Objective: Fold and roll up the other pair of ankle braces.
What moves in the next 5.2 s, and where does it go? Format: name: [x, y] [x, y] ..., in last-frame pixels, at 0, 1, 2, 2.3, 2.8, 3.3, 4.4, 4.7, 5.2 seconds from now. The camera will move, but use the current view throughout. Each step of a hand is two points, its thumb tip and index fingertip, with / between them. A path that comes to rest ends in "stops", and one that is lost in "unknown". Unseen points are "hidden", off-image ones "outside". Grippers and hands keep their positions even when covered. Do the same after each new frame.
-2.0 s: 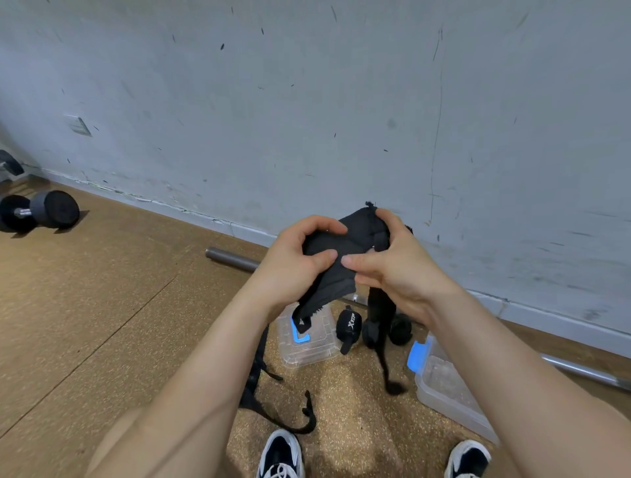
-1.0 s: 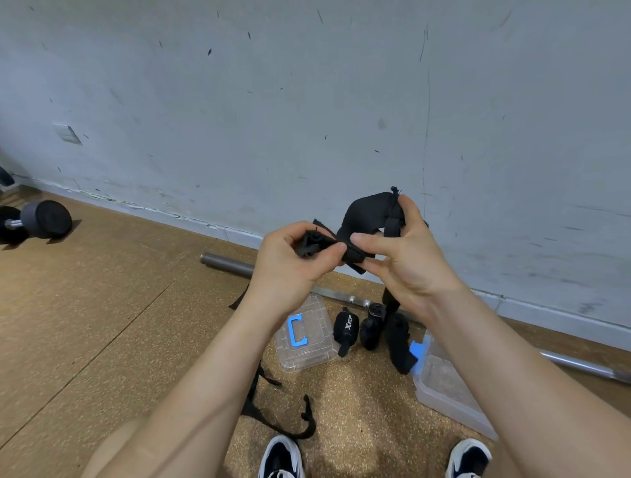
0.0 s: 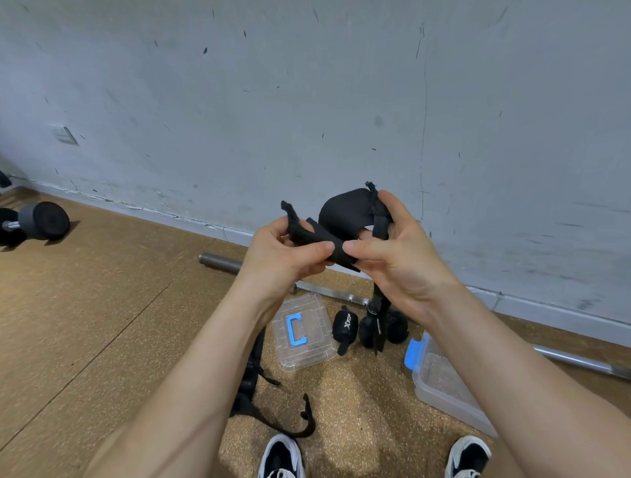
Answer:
black fabric ankle brace with long strap: [345, 225] [344, 226] [338, 227] [336, 225] [335, 226] [335, 229] [326, 232] [326, 232] [331, 252]
left hand: [332, 249]/[320, 236] [343, 240]/[326, 237] [337, 251]/[329, 241] [334, 242]/[316, 221] [325, 250]/[330, 223] [333, 240]/[327, 242] [314, 237]/[292, 211] [319, 225]/[292, 217] [322, 267]/[325, 243]
right hand: [342, 252]/[368, 191] [345, 249]/[363, 190] [341, 255]/[359, 196] [338, 250]/[359, 194] [339, 247]/[358, 198] [336, 256]/[359, 198] [322, 258]/[350, 206] [320, 257]/[341, 210] [335, 247]/[331, 218]

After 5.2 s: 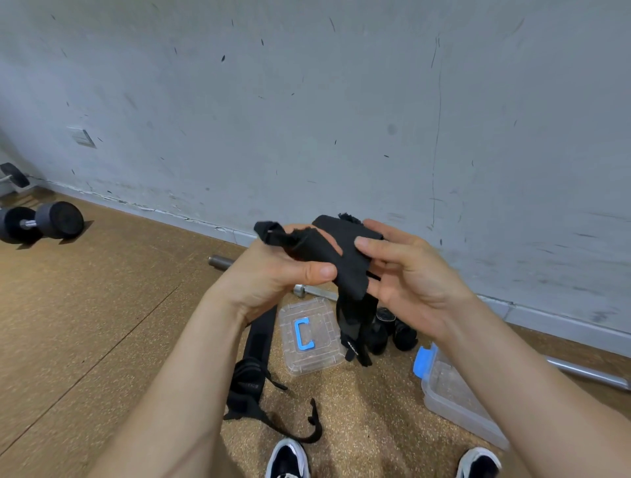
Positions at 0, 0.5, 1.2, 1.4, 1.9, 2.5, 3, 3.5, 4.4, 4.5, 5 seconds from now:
black fabric ankle brace with long strap: [350, 256] [347, 240] [354, 244] [352, 244] [348, 243] [350, 249] [345, 261] [339, 251] [346, 254] [349, 255] [369, 315]
left hand: [344, 271]/[344, 248] [342, 240]/[327, 234] [354, 238]/[337, 227] [349, 238]/[338, 229] [342, 251]/[333, 235] [350, 238]/[338, 240] [346, 239]/[326, 233] [332, 244]/[330, 221] [341, 237]/[333, 239] [343, 235]/[335, 240] [337, 277]/[363, 238]
right hand: [354, 251]/[348, 223] [346, 259]/[363, 206] [355, 248]/[366, 212] [354, 251]/[362, 213] [342, 257]/[353, 215] [358, 235]/[354, 215] [354, 256]/[343, 229] [348, 255]/[343, 223] [336, 263]/[339, 239] [333, 264]/[339, 240] [372, 303]/[357, 301]

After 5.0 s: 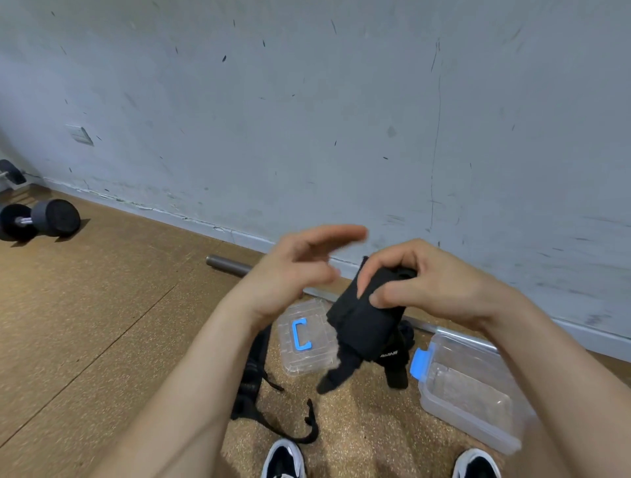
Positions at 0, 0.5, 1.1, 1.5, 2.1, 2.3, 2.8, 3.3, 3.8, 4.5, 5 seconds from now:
black fabric ankle brace with long strap: [369, 313] [373, 290] [375, 266] [385, 262] [383, 271] [384, 276] [379, 272] [382, 265] [388, 278] [379, 273] [377, 257]
left hand: [338, 276]/[363, 237] [383, 280]/[378, 253] [346, 210]/[350, 225] [372, 252]/[367, 225] [364, 255]/[375, 225] [372, 247]/[377, 226] [373, 253]/[377, 219] [373, 237]/[377, 226] [381, 261]/[376, 217] [372, 247]/[371, 218] [361, 252]/[372, 206]
right hand: [372, 302]/[358, 300] [376, 263]/[377, 241] [376, 256]/[362, 246] [387, 250]/[381, 260] [392, 238]/[367, 234] [382, 248]/[371, 239] [390, 222]/[365, 244] [394, 216]/[373, 244] [392, 228]/[372, 243] [382, 229]/[367, 235] [363, 263]/[360, 257]

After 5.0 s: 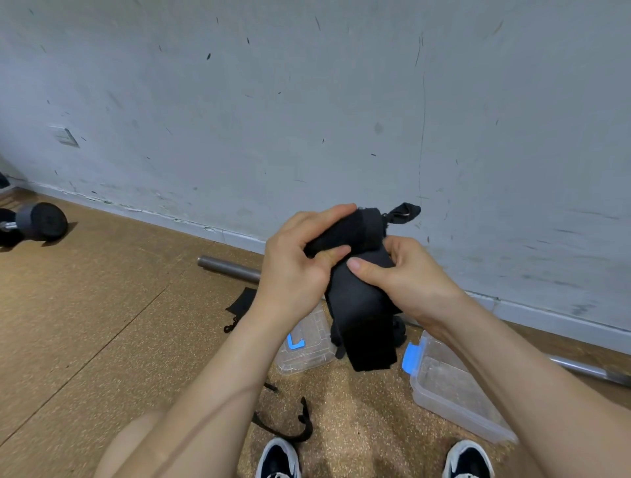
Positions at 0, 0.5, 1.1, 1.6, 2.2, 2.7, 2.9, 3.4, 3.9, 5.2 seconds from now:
black fabric ankle brace with long strap: [361, 254] [367, 270] [362, 272] [361, 263] [342, 268] [361, 269] [362, 267] [383, 246] [404, 246] [387, 254]
left hand: [344, 249]/[354, 204] [370, 257]/[370, 215] [368, 255]/[353, 206] [356, 262]/[357, 214] [351, 261]/[353, 220] [364, 299]/[369, 255] [360, 287]/[367, 223] [353, 271]/[356, 246] [399, 287]/[377, 291] [384, 276]/[375, 267]
right hand: [347, 261]/[345, 255] [368, 225]/[350, 237] [365, 218]/[341, 234] [363, 220]/[342, 233] [366, 232]/[349, 227] [371, 305]/[365, 256] [361, 287]/[344, 240] [390, 267]/[373, 243] [416, 260]/[416, 258] [396, 277]/[387, 260]

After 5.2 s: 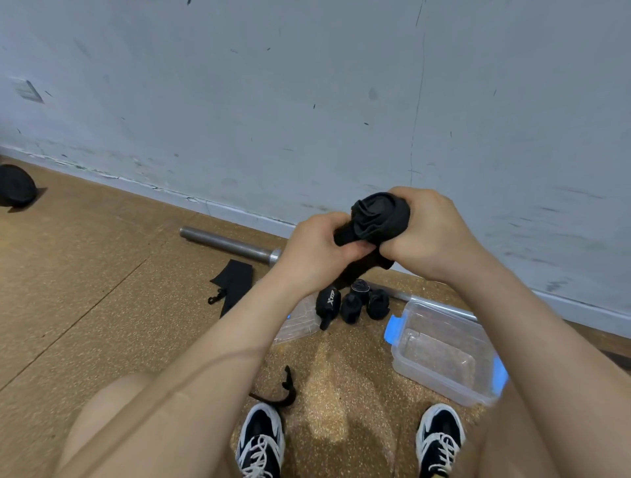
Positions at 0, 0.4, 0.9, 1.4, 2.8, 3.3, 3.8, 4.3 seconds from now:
black fabric ankle brace with long strap: [378, 221] [377, 232] [368, 232] [366, 230] [366, 239] [367, 236] [368, 233] [362, 233]
left hand: [374, 244]/[365, 235] [373, 249]/[375, 243] [375, 219]/[375, 222] [356, 207]/[374, 219] [364, 225]/[358, 202] [372, 223]/[358, 193] [370, 215]/[369, 220] [365, 217]/[355, 210]
right hand: [386, 245]/[378, 227] [392, 235]/[378, 206] [372, 226]/[362, 183] [357, 233]/[352, 205] [377, 208]/[379, 234] [387, 193]/[381, 233] [385, 206]/[368, 211] [367, 231]/[367, 203]

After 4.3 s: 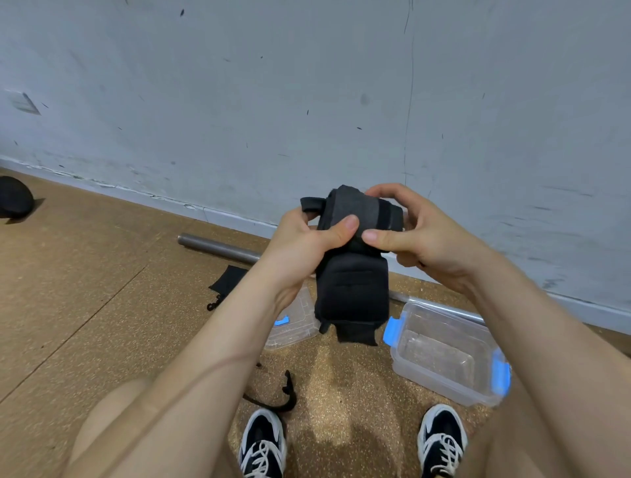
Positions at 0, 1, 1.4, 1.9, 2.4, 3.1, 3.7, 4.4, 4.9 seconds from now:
black fabric ankle brace with long strap: [355, 237] [356, 241] [360, 241] [378, 212] [379, 202] [365, 224] [328, 249] [369, 212] [379, 236]
left hand: [357, 221]/[348, 214] [352, 231]/[350, 204] [315, 188]/[340, 198] [359, 242]/[341, 210] [350, 274]/[377, 218] [353, 249]/[384, 241] [292, 186]/[308, 182] [310, 251]/[320, 228] [373, 223]/[389, 212]
right hand: [359, 234]/[359, 207] [358, 234]/[355, 217] [366, 238]/[353, 224] [380, 209]/[386, 185] [378, 202]/[389, 174] [352, 238]/[357, 206] [340, 269]/[316, 237] [378, 210]/[375, 176] [372, 211]/[362, 194]

